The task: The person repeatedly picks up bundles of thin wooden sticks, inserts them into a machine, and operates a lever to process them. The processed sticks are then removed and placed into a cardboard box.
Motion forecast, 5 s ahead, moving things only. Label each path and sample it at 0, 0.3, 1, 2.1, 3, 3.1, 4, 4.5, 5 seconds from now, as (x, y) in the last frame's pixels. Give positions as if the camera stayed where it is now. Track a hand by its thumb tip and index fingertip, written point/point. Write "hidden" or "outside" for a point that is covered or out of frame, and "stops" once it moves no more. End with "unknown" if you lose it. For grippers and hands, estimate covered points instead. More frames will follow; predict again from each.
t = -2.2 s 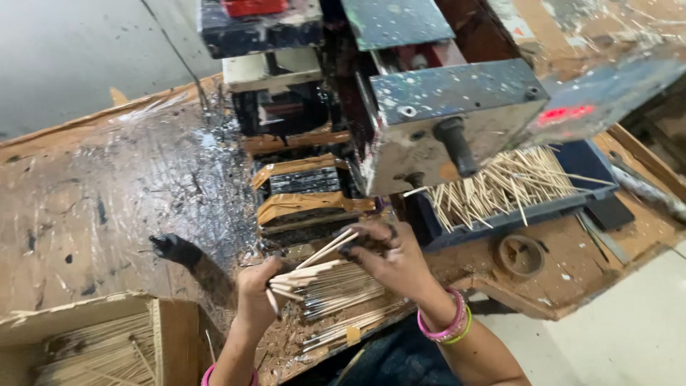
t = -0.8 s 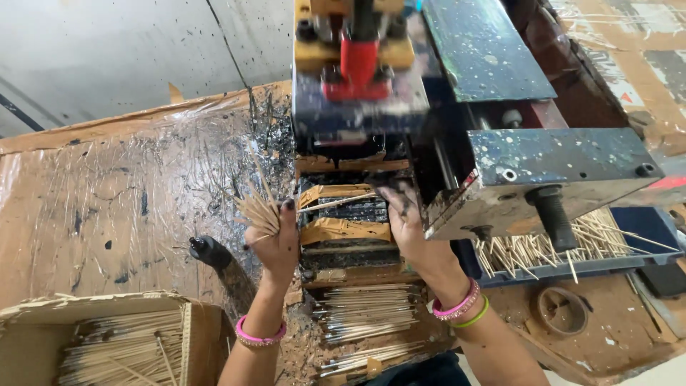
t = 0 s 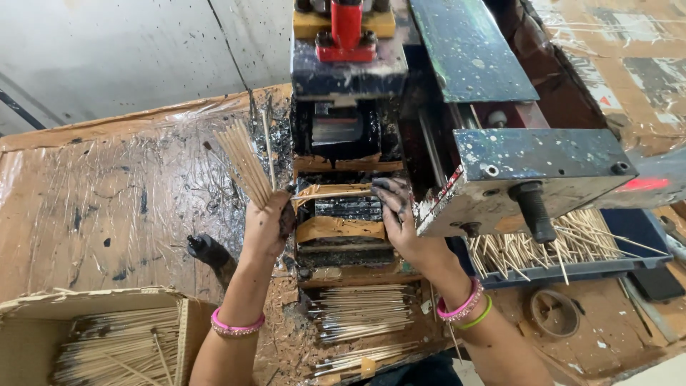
bundle of thin wooden sticks: (247, 166) (215, 198) (217, 182) (233, 179) (309, 308) (287, 276) (238, 183) (196, 231) (318, 261)
thin wooden stick: hidden hidden hidden hidden (351, 292) (348, 281) (364, 241) (373, 218) hidden
left hand: (285, 197)/(281, 207) (267, 216)/(265, 228) (264, 197)/(266, 215) (270, 198)/(275, 213) (294, 315)/(296, 312) (281, 302)/(281, 309) (275, 202)/(275, 212) (240, 235)/(250, 235) (318, 285)/(329, 281)
right hand: (380, 214)/(377, 189) (401, 227)/(391, 208) (391, 223)/(377, 210) (394, 229)/(381, 208) (359, 307)/(349, 282) (373, 278)/(367, 265) (388, 222)/(391, 222) (429, 246)/(432, 238) (415, 270)/(412, 258)

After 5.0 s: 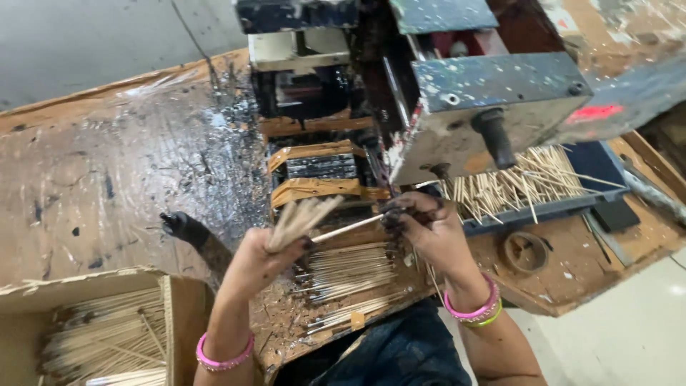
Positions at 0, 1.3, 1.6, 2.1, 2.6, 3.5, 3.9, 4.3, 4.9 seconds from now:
bundle of thin wooden sticks: (300, 221) (152, 209) (311, 232) (193, 139) (215, 135) (298, 266) (193, 152) (215, 128) (176, 204)
thin wooden stick: hidden hidden (343, 224) (291, 157) hidden hidden hidden hidden hidden
thin wooden stick: hidden hidden hidden hidden hidden (337, 238) (289, 171) (311, 169) (345, 165)
left hand: (302, 245)/(313, 240) (200, 209)/(208, 212) (307, 243)/(311, 238) (241, 159)/(245, 171) (254, 159)/(255, 171) (290, 261)/(296, 251) (238, 175)/(243, 191) (253, 157)/(251, 170) (209, 204)/(220, 190)
right hand: (397, 220)/(393, 209) (423, 194)/(420, 182) (406, 230)/(405, 208) (356, 163)/(333, 149) (368, 166)/(361, 154) (379, 234)/(382, 227) (359, 187)/(330, 167) (373, 178)/(361, 158) (408, 190)/(408, 179)

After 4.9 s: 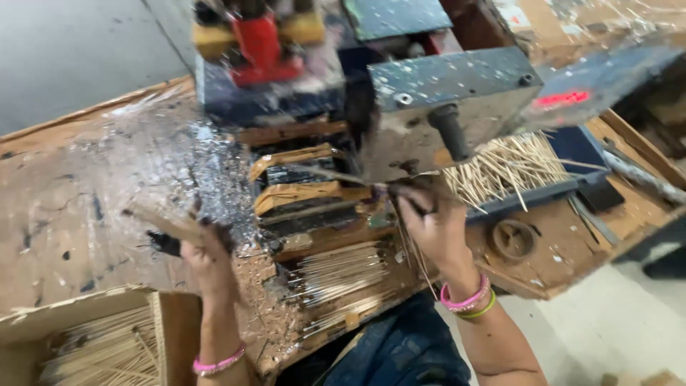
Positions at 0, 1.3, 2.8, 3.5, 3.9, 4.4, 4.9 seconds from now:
bundle of thin wooden sticks: (168, 224) (200, 152) (206, 148) (168, 197) (285, 227) (180, 159) (206, 149)
thin wooden stick: hidden hidden (289, 166) (306, 171) hidden hidden hidden
thin wooden stick: hidden hidden hidden hidden (303, 225) (278, 177) (312, 175)
left hand: (201, 222)/(212, 208) (241, 169)/(241, 179) (240, 177)/(238, 191) (212, 201)/(220, 198) (275, 244)/(275, 260) (223, 182)/(226, 198) (245, 170)/(242, 187)
right hand: (399, 198)/(397, 186) (358, 190)/(350, 170) (357, 172)/(333, 154) (370, 186)/(366, 176) (406, 220)/(408, 195) (350, 173)/(320, 162) (356, 180)/(348, 166)

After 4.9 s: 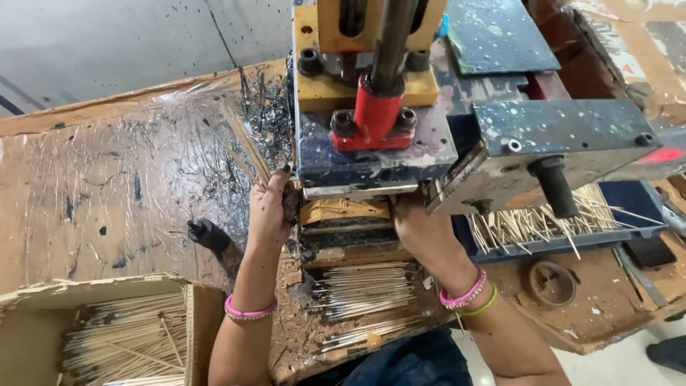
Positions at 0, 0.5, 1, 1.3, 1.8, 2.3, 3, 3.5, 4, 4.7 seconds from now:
bundle of thin wooden sticks: (248, 148) (178, 219) (334, 247) (235, 160) (253, 139) (228, 241) (227, 178) (242, 141) (244, 185) (261, 187)
thin wooden stick: (352, 188) (386, 191) hidden hidden hidden hidden hidden hidden hidden hidden
thin wooden stick: hidden hidden (380, 246) (318, 189) hidden hidden hidden hidden hidden hidden
thin wooden stick: hidden hidden hidden hidden hidden hidden (316, 198) (333, 189) (349, 180) hidden
left hand: (283, 173)/(278, 190) (226, 223)/(234, 220) (334, 266)/(334, 271) (263, 186)/(271, 203) (281, 166)/(283, 183) (247, 239)/(235, 228) (256, 200)/(259, 225) (280, 170)/(283, 185) (246, 195)/(264, 190) (276, 220)/(277, 236)
right hand: (398, 199)/(391, 184) (446, 223)/(449, 213) (407, 250)/(402, 238) (380, 198)/(365, 187) (398, 191)/(394, 181) (448, 219)/(454, 213) (378, 211)/(370, 193) (393, 196)/(385, 179) (418, 202)/(416, 194) (404, 228)/(401, 211)

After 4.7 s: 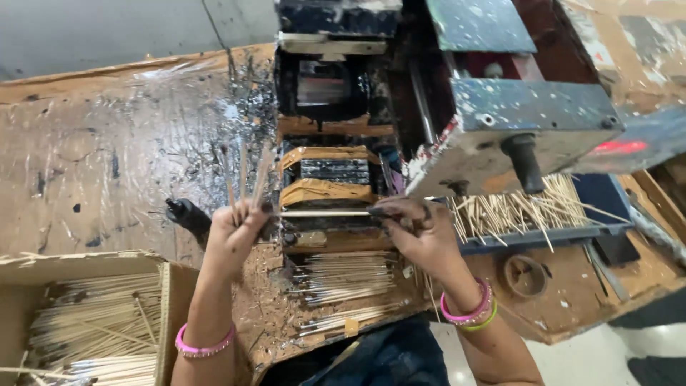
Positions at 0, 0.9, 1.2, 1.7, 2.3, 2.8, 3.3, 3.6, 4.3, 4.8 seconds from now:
bundle of thin wooden sticks: (244, 177) (231, 130) (180, 191) (326, 234) (227, 135) (231, 183) (281, 232) (255, 185) (227, 123) (190, 183)
thin wooden stick: (326, 213) (356, 179) (366, 167) hidden hidden hidden hidden hidden hidden hidden
left hand: (260, 211)/(260, 227) (262, 149)/(267, 164) (208, 204)/(204, 189) (306, 254)/(307, 257) (261, 155)/(260, 172) (249, 190)/(261, 194) (261, 253)/(265, 245) (258, 214)/(260, 227) (261, 150)/(263, 164) (212, 209)/(216, 195)
right hand: (388, 220)/(385, 204) (384, 168)/(375, 146) (423, 205)/(426, 197) (381, 236)/(378, 224) (375, 186)/(365, 170) (378, 174)/(378, 157) (392, 243)/(392, 218) (367, 208)/(360, 197) (374, 177)/(372, 164) (452, 208)/(456, 195)

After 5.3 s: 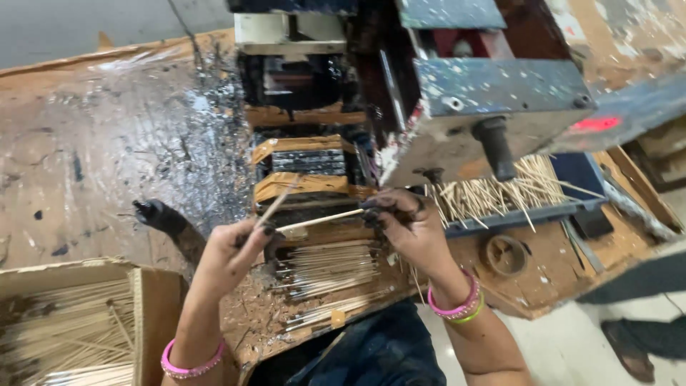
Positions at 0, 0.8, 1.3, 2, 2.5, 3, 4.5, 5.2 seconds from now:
thin wooden stick: (275, 204) (219, 125) (179, 183) (282, 162) (355, 222) (295, 168) (283, 141) (348, 214)
left hand: (266, 235)/(270, 246) (245, 154)/(244, 171) (184, 222)/(198, 214) (225, 153)/(236, 151) (286, 237)/(294, 220) (214, 178)/(227, 180) (228, 133)/(241, 150) unknown
right hand: (377, 215)/(373, 206) (361, 180)/(358, 168) (471, 202)/(475, 193) (341, 167)/(323, 155) (349, 233)/(339, 223) (338, 188)/(321, 168) (340, 158)/(340, 151) (423, 232)/(419, 214)

